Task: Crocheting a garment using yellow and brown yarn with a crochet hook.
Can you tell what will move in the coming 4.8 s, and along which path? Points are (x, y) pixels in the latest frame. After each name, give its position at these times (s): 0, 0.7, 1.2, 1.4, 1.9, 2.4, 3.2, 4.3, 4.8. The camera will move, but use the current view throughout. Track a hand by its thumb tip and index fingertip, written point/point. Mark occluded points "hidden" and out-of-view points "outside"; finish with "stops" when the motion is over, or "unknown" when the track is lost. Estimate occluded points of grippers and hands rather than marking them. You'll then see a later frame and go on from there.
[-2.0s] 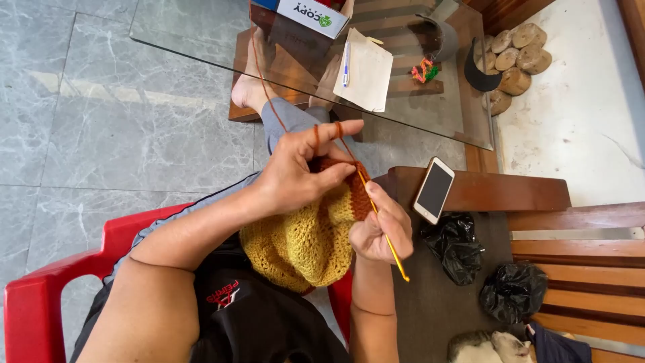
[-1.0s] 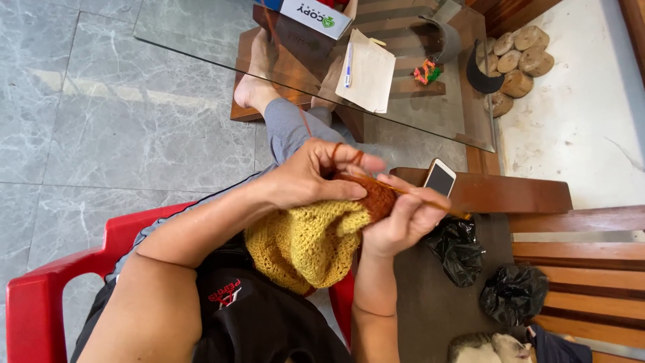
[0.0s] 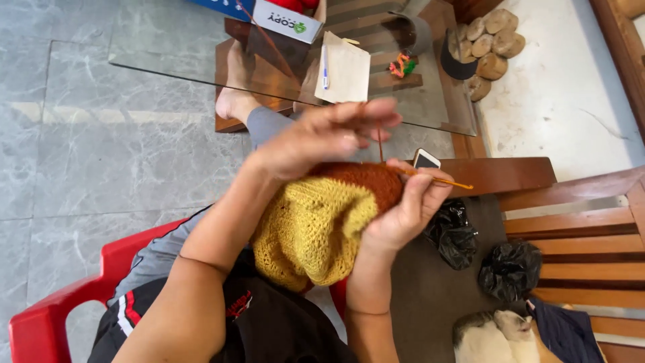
gold crochet hook: (428, 176) (402, 186) (390, 185) (378, 177) (422, 194) (397, 172) (419, 184) (390, 195) (393, 178)
yellow and brown crocheted garment: (319, 224) (306, 224) (301, 227) (299, 228) (293, 232) (304, 230) (311, 230) (308, 225) (308, 224)
brown yarn strand: (380, 143) (351, 117) (353, 121) (349, 116) (348, 139) (353, 136) (336, 102) (322, 98) (333, 102)
left hand: (361, 146)/(395, 107) (362, 173)/(374, 109) (369, 176)/(376, 112) (375, 177)/(374, 102) (340, 176)/(370, 147) (363, 190)/(375, 153) (359, 201)/(348, 80) (355, 162)/(342, 84) (359, 170)/(348, 88)
right hand: (427, 174)/(425, 172) (404, 190)/(409, 185) (389, 176)/(382, 165) (372, 179)/(383, 180) (430, 202)/(432, 195) (408, 176)/(406, 175) (419, 180)/(422, 179) (383, 193)/(392, 203) (387, 187)/(390, 177)

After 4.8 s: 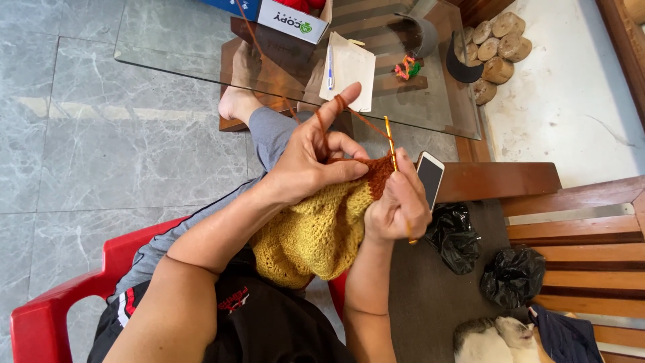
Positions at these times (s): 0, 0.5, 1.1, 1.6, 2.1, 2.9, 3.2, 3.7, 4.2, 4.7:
gold crochet hook: (399, 179) (430, 185) (404, 200) (406, 193) (391, 184) (435, 186) (430, 193) (402, 195) (380, 187) (432, 213)
yellow and brown crocheted garment: (312, 224) (314, 224) (309, 224) (313, 226) (312, 227) (322, 226) (322, 229) (312, 229) (305, 233) (300, 231)
brown yarn strand: (341, 102) (341, 109) (346, 114) (349, 123) (346, 117) (346, 143) (381, 155) (356, 123) (351, 122) (337, 138)
left hand: (365, 171)/(355, 88) (358, 167)/(365, 106) (362, 171)/(369, 110) (373, 175)/(375, 119) (367, 178)/(367, 108) (349, 147)/(348, 143) (334, 194)/(382, 120) (364, 183)/(379, 116) (367, 180)/(369, 112) (347, 180)/(360, 149)
right hand: (393, 188)/(396, 179) (436, 185)/(429, 181) (401, 203)/(399, 197) (408, 194)/(407, 190) (393, 185)/(389, 182) (447, 189)/(440, 186) (440, 192)/(436, 190) (400, 196)/(408, 199) (379, 187)/(383, 193) (443, 218)/(438, 214)

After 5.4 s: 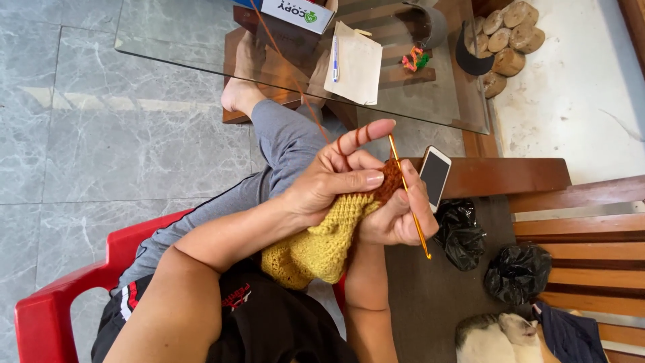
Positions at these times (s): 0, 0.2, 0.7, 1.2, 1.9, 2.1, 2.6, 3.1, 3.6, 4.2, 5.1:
gold crochet hook: (409, 197) (393, 168) (439, 180) (423, 174) (432, 184) (432, 196) (392, 191) (413, 213) (421, 223) (426, 221) (415, 185)
brown yarn strand: (361, 135) (357, 135) (361, 140) (363, 146) (353, 139) (351, 139) (336, 136) (349, 143) (330, 125) (346, 135) (349, 106)
left hand: (381, 179)/(387, 126) (380, 170)/(375, 123) (366, 188)/(384, 147) (358, 183)/(385, 150) (357, 185)/(376, 149) (356, 177)/(371, 148) (366, 157)/(364, 145) (354, 132)/(341, 159) (360, 202)/(347, 148) (353, 191)/(342, 146) (369, 173)/(370, 87)
right hand: (408, 195)/(415, 194) (387, 173)/(400, 176) (451, 181)/(444, 177) (428, 178)/(422, 171) (444, 184)/(436, 182) (432, 191)/(431, 191) (391, 196)/(404, 199) (413, 216)/(415, 214) (405, 216)/(406, 216) (427, 222)/(434, 221) (417, 186)/(426, 187)

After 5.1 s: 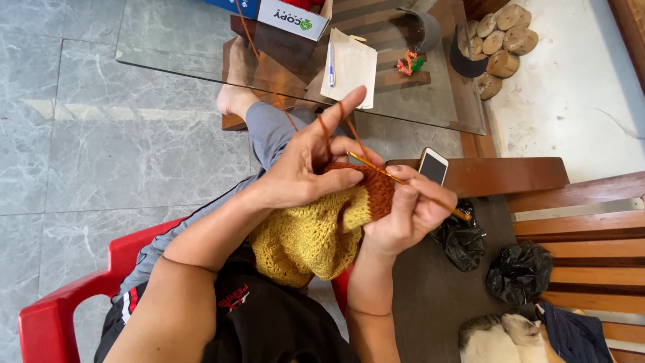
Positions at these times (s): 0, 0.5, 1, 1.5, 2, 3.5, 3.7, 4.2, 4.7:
gold crochet hook: (408, 185) (391, 193) (421, 210) (389, 192) (388, 203) (387, 114) (388, 122) (391, 145) (387, 151)
yellow and brown crocheted garment: (312, 226) (305, 227) (304, 227) (307, 233) (295, 230) (342, 193) (345, 199) (340, 211) (335, 215)
brown yarn strand: (341, 109) (333, 116) (327, 116) (343, 134) (334, 124) (318, 117) (323, 124) (329, 140) (327, 145)
left hand: (362, 174)/(361, 90) (362, 179)/(352, 102) (349, 174)/(360, 114) (370, 187)/(370, 120) (348, 176)/(363, 120) (351, 127)/(352, 127) (354, 135)/(355, 134) (358, 152)/(360, 150) (355, 157)/(357, 159)
right hand: (410, 185)/(418, 186) (385, 192)/(400, 194) (424, 210)/(433, 205) (380, 187)/(392, 191) (391, 213)/(395, 206) (453, 187)/(458, 188) (446, 195)/(450, 193) (434, 204)/(448, 207) (639, 318)/(630, 306)

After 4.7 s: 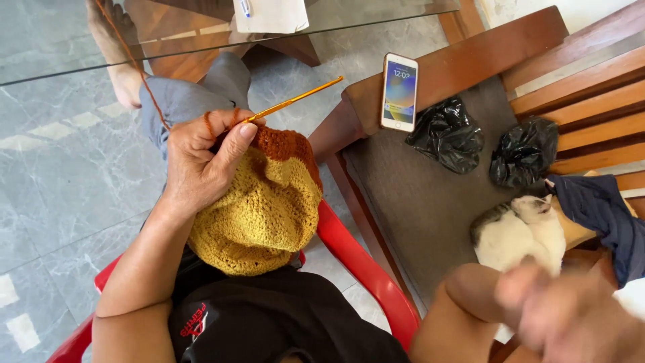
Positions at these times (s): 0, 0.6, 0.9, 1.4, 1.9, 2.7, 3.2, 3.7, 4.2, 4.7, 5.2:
gold crochet hook: (292, 101) (293, 99) (293, 98) (292, 97) (282, 128) (330, 129) (344, 124) (339, 101) (326, 89) (283, 149) (332, 146)
yellow and brown crocheted garment: (255, 204) (253, 203) (254, 202) (251, 201) (235, 214) (245, 217) (243, 204) (249, 207) (228, 214) (220, 220) (219, 219)
brown yarn strand: (209, 124) (210, 122) (210, 122) (208, 122) (189, 137) (194, 91) (158, 108) (164, 132) (190, 87) (181, 86) (189, 87)
left hand: (253, 125)/(260, 125) (253, 125)/(258, 126) (252, 124)/(258, 124) (252, 122)/(259, 125) (236, 143)/(239, 152) (239, 106)/(211, 45) (204, 142)/(217, 136) (130, 147)/(193, 90) (238, 146)/(226, 76) (238, 129)/(217, 66) (235, 126)/(223, 87)
right hand: (637, 206)/(626, 197) (547, 193)/(534, 184) (478, 186)/(468, 178) (360, 181)/(361, 171) (245, 145)/(219, 116) (303, 124)/(302, 112) (330, 114)/(332, 92) (341, 106)/(329, 98) (318, 89)/(310, 89) (255, 128)/(255, 120) (307, 148)/(306, 135)

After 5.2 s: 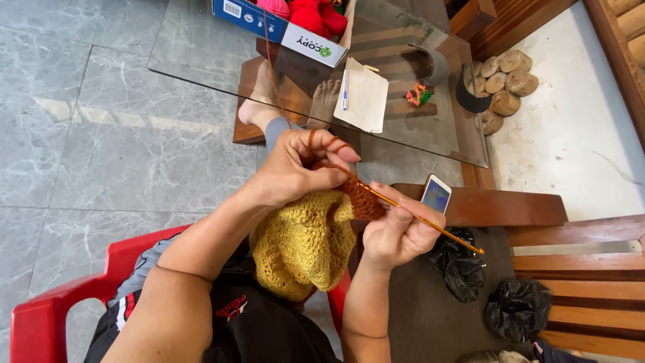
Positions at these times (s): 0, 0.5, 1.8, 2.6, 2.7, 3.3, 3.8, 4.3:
gold crochet hook: (420, 219) (428, 208) (428, 219) (425, 228) (428, 224) (423, 199) (430, 206) (389, 205)
brown yarn strand: (334, 143) (347, 172) (347, 149) (347, 153) (346, 155) (339, 163) (355, 139) (349, 134)
left hand: (348, 178)/(354, 153) (348, 174)/(350, 167) (358, 195)/(374, 155) (350, 200)/(371, 162) (348, 203)/(368, 171) (354, 185)/(356, 177) (363, 220)/(372, 119) (364, 210)/(363, 122)
right hand: (405, 212)/(400, 205) (410, 205)/(404, 200) (433, 223)/(422, 213) (420, 223)/(417, 215) (425, 225)/(419, 216) (427, 202)/(419, 199) (424, 205)/(424, 200) (383, 201)/(391, 202)

